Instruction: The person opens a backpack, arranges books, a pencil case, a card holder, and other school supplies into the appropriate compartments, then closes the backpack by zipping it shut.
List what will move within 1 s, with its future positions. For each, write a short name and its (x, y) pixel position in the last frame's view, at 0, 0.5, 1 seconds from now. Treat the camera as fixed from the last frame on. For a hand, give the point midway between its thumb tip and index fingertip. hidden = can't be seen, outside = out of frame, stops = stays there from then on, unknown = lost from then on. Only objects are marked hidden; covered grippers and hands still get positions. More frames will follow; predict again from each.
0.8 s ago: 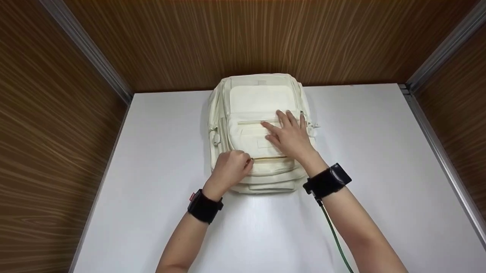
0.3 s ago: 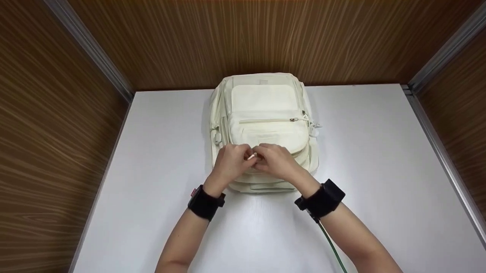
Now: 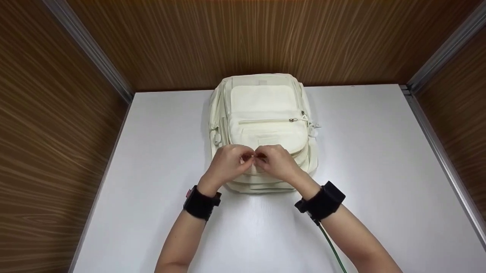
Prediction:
right hand: (259, 157) (260, 159) (277, 159)

